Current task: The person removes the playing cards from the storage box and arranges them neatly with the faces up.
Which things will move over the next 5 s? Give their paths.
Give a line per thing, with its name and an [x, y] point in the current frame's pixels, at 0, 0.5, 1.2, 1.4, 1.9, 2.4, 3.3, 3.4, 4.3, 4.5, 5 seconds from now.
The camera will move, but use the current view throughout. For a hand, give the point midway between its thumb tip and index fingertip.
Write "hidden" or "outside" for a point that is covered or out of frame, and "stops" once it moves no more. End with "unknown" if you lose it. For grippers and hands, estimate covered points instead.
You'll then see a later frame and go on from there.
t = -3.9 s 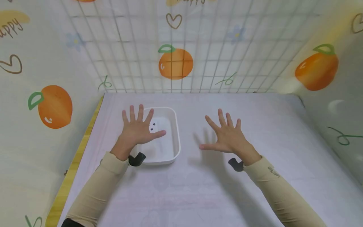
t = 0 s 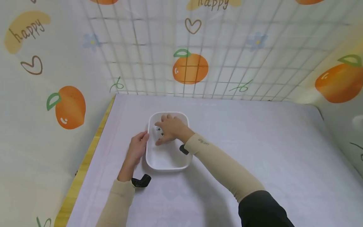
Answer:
five of spades playing card: [161, 132] [161, 132] [161, 134] [160, 135] [160, 135] [161, 135] [162, 135] [161, 134] [168, 133] [169, 132] [174, 131]
right hand: [168, 133] [167, 135] [169, 135] [169, 136] [169, 136] [170, 136] [171, 135] [171, 135] [177, 133] [178, 133] [183, 131]

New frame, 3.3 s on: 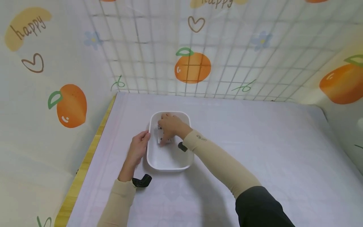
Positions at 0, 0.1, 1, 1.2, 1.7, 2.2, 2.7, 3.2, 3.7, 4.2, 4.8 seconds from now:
five of spades playing card: [163, 134] [163, 134] [169, 133] [171, 132] [175, 131] [182, 130] [189, 129] [196, 129] [203, 129] [203, 132] [201, 136]
right hand: [172, 135] [172, 135] [179, 133] [180, 132] [184, 131] [191, 130] [198, 130] [203, 130] [210, 130] [210, 132] [208, 137]

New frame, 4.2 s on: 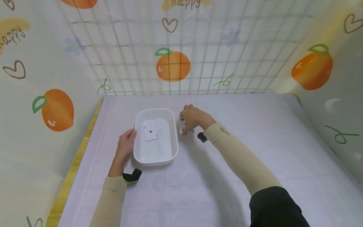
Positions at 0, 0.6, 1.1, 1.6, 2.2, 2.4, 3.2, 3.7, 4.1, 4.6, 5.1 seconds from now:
right hand: [193, 126] [192, 131] [192, 132] [192, 133] [193, 127] [194, 124] [187, 117] [178, 116] [172, 118] [166, 122] [160, 125]

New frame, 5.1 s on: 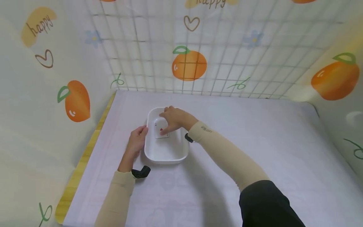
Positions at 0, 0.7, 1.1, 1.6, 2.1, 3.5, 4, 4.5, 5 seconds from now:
ace of hearts playing card: [161, 130] [161, 130] [161, 130] [161, 130] [161, 129] [162, 129] [164, 127] [170, 125] [174, 123]
right hand: [173, 124] [169, 127] [167, 128] [168, 129] [169, 129] [170, 130] [173, 129] [179, 126] [183, 124]

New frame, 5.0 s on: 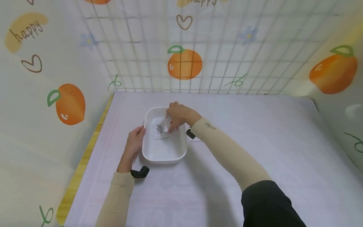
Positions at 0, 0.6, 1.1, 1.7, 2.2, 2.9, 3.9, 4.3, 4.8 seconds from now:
ace of hearts playing card: [171, 123] [179, 121] [186, 121] [194, 120] [199, 120] [205, 124] [209, 131] stops
right hand: [180, 124] [188, 122] [194, 121] [201, 121] [206, 121] [212, 124] [216, 131] stops

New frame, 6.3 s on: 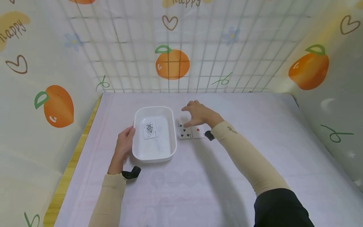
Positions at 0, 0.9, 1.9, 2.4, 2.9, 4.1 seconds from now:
right hand: [194, 118] [181, 115] [166, 118] [160, 121] [156, 123] [156, 128]

